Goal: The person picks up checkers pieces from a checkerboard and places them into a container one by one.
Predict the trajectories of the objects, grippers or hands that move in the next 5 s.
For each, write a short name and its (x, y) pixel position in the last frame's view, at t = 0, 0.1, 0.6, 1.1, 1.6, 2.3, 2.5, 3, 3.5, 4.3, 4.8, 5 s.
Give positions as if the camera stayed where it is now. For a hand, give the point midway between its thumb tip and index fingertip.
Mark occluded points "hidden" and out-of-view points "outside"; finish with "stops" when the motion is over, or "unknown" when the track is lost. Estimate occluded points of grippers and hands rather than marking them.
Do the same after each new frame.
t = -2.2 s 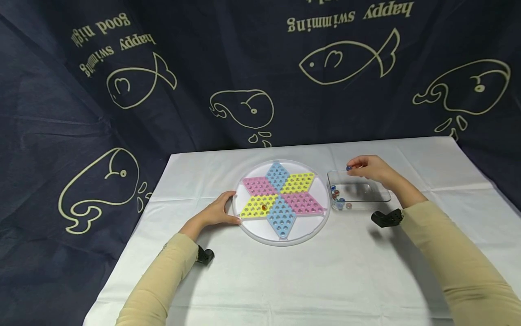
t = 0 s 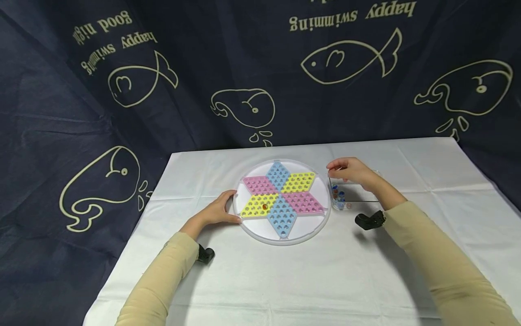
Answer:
red marble: (265, 206) (265, 206) (265, 206) (265, 206) (265, 206) (265, 206) (265, 206) (265, 206) (265, 201) (280, 187) (292, 180) (297, 178)
right hand: (333, 171) (323, 172) (299, 178) (282, 186) (274, 198) (270, 209) (270, 209) (270, 210) (270, 204) (285, 190) (297, 182) (301, 180)

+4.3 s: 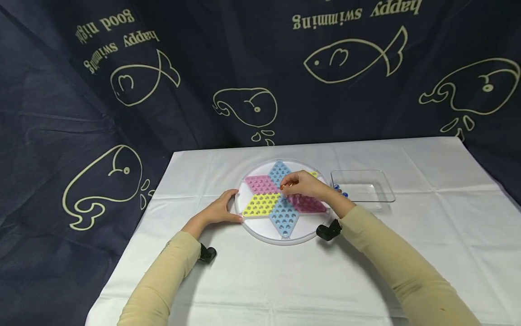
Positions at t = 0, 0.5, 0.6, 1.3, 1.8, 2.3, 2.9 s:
red marble: (282, 187) (294, 180) (299, 178) (325, 170) (339, 168) (349, 169) (359, 172)
right hand: (286, 191) (299, 182) (303, 181) (330, 172) (343, 170) (353, 171) (363, 174)

